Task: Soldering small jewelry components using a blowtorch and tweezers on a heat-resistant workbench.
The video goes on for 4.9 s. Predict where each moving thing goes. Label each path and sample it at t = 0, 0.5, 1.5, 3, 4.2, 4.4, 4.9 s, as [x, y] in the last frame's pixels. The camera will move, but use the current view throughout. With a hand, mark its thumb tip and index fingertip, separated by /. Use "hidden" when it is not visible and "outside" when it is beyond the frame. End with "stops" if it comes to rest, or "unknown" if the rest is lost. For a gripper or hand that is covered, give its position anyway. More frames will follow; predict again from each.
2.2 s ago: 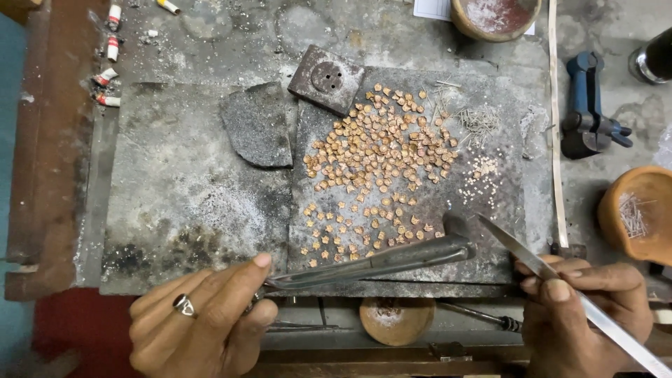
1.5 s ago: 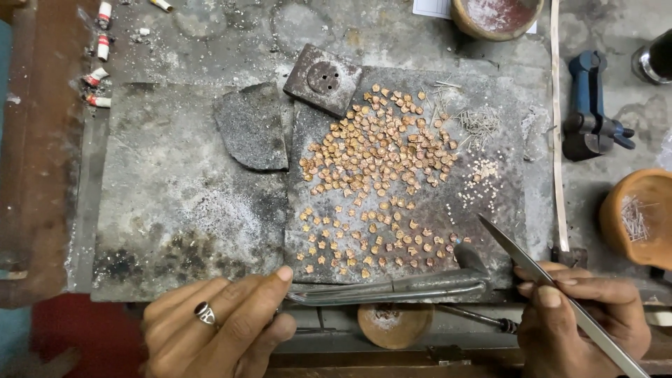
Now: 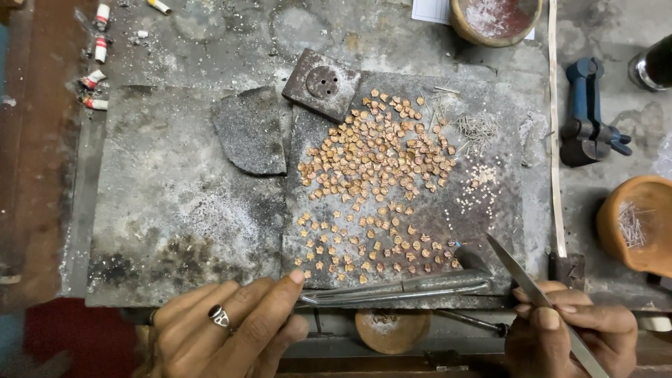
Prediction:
metal blowtorch with bent nozzle: [386, 290] [388, 288] [389, 288] [344, 273] [321, 300] [319, 287] [318, 293]
long steel tweezers: [556, 315] [553, 316] [550, 318] [571, 337] [481, 358] [480, 357] [467, 356]
left hand: [305, 327]/[301, 273] [306, 324]/[302, 274] [307, 325]/[303, 273] [246, 328]/[235, 271] [218, 363]/[210, 303] [215, 353]/[201, 293] [221, 350]/[206, 302]
right hand: [551, 309]/[567, 319] [542, 308]/[561, 317] [539, 309]/[561, 317] [565, 338]/[579, 337] [476, 371]/[493, 367] [471, 370]/[487, 362] [453, 366]/[464, 354]

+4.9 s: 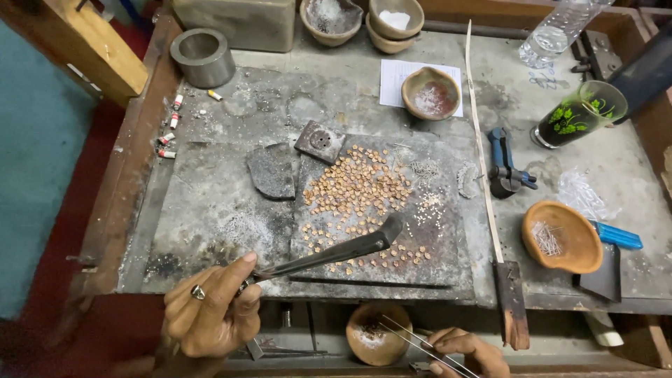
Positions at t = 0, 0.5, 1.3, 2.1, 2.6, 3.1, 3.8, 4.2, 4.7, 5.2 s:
long steel tweezers: [439, 353] [431, 353] [436, 355] [432, 357] [429, 357] [427, 354] [449, 367] [479, 337] [488, 334] [560, 318]
left hand: [256, 290]/[249, 260] [256, 290]/[248, 257] [258, 284]/[251, 253] [265, 290]/[260, 257] [268, 291]/[260, 259] [264, 292]/[256, 260] [263, 287]/[255, 260] [250, 292]/[236, 259] [251, 291]/[236, 258] [250, 283]/[237, 253]
right hand: [428, 363]/[436, 350] [424, 365]/[429, 351] [424, 364]/[423, 349] [422, 365]/[423, 353] [422, 367]/[424, 353] [421, 367]/[425, 353] outside/[475, 377] [521, 363]/[499, 338] [511, 358]/[500, 332] [525, 319]/[529, 295]

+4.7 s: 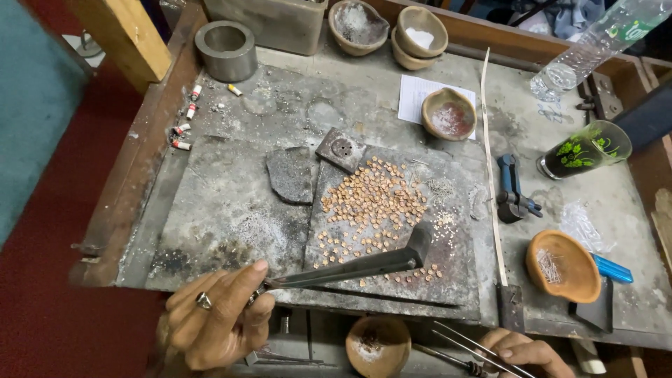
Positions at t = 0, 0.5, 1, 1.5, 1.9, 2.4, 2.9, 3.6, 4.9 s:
metal blowtorch with bent nozzle: [338, 273] [335, 262] [328, 265] [332, 265] [330, 269] [334, 276] [334, 276] [343, 279] [367, 255]
long steel tweezers: [491, 357] [567, 348] [511, 165] [540, 186] [549, 232] [538, 249] [529, 252] [542, 295] [528, 307]
left hand: [271, 301]/[259, 265] [269, 292]/[258, 260] [261, 294]/[250, 261] [262, 293]/[251, 260] [262, 296]/[250, 262] [266, 298]/[257, 263] [267, 298]/[256, 263] [279, 298]/[268, 264] [315, 279]/[309, 250]
right hand: outside/[503, 356] [532, 346]/[537, 323] [476, 172]/[476, 163] [502, 185]/[502, 181] [513, 228]/[514, 222] [502, 239]/[505, 233] [491, 240]/[494, 235] [514, 284]/[518, 280] [500, 287]/[513, 287]

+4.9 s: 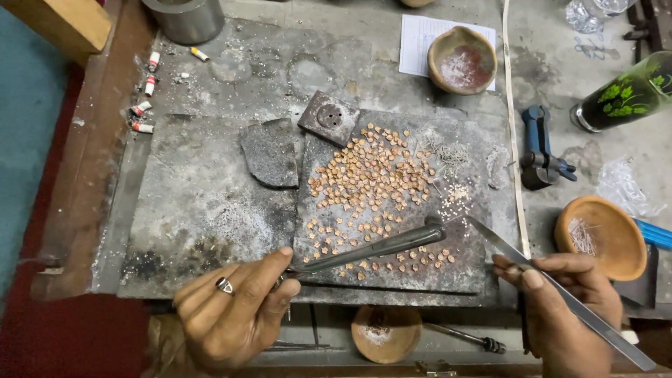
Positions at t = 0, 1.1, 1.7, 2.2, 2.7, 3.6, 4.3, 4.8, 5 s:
metal blowtorch with bent nozzle: [359, 253] [370, 247] [372, 248] [372, 247] [372, 248] [372, 249] [373, 252] [368, 251] [338, 234]
long steel tweezers: [559, 293] [543, 285] [542, 286] [541, 286] [542, 285] [548, 288] [542, 290] stops
left hand: [296, 288]/[289, 250] [314, 279]/[306, 248] [317, 282]/[308, 250] [317, 282]/[308, 250] [317, 281]/[308, 251] [315, 284]/[309, 249] [314, 283]/[308, 250] [310, 284]/[302, 251] [269, 280]/[262, 242]
right hand: [525, 269]/[540, 269] [507, 264]/[517, 259] [505, 266]/[515, 259] [506, 266]/[516, 259] [504, 263]/[514, 258] [515, 267]/[528, 265] [505, 268]/[517, 265] [505, 267]/[517, 262] [508, 269]/[522, 266]

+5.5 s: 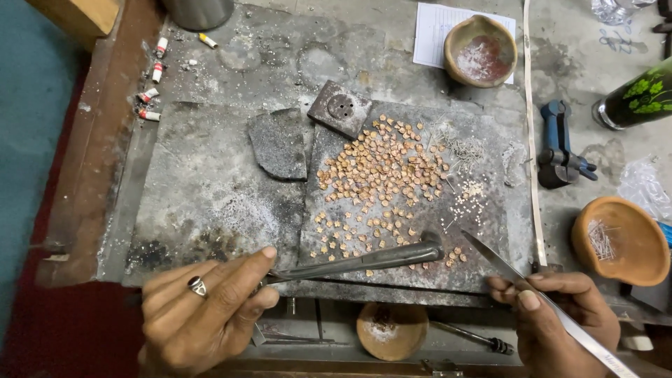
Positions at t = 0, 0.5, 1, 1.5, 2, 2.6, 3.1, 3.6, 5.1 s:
metal blowtorch with bent nozzle: [350, 265] [349, 255] [358, 264] [358, 262] [373, 280] [373, 278] stops
long steel tweezers: [552, 310] [570, 275] [579, 198] [574, 297] [563, 301] [557, 310] stops
left hand: [274, 296]/[270, 256] [274, 292]/[268, 252] [282, 299]/[277, 256] [284, 298]/[276, 256] [296, 307]/[294, 263] [299, 305]/[297, 264] [300, 307]/[298, 262] [302, 303]/[300, 262] [304, 302]/[301, 262]
right hand: [523, 292]/[534, 287] [540, 261]/[546, 265] [520, 206]/[536, 214] [529, 280]/[542, 279] [526, 286]/[540, 283] [523, 292]/[539, 288] [521, 295]/[536, 297] [522, 298]/[534, 293] [522, 297]/[535, 290]

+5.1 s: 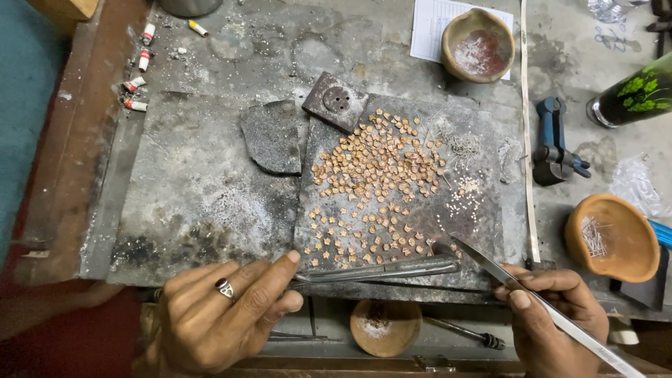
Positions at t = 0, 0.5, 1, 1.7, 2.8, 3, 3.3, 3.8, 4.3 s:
metal blowtorch with bent nozzle: [373, 272] [375, 271] [374, 270] [323, 244] [378, 258] [378, 252] [386, 249] [387, 248] [379, 249]
long steel tweezers: [549, 309] [549, 310] [549, 309] [548, 359] [570, 307] [560, 297] [552, 289] stops
left hand: [298, 299]/[296, 258] [303, 299]/[298, 256] [298, 299]/[295, 258] [235, 291]/[223, 249] [309, 294]/[301, 250] [310, 286]/[305, 245] [317, 279]/[311, 244] [321, 276]/[313, 242] [311, 281]/[305, 243]
right hand: [516, 293]/[528, 286] [515, 293]/[529, 289] [515, 293]/[527, 288] [511, 370]/[518, 350] [534, 283]/[546, 271] [519, 270]/[532, 268] [515, 266]/[528, 262] stops

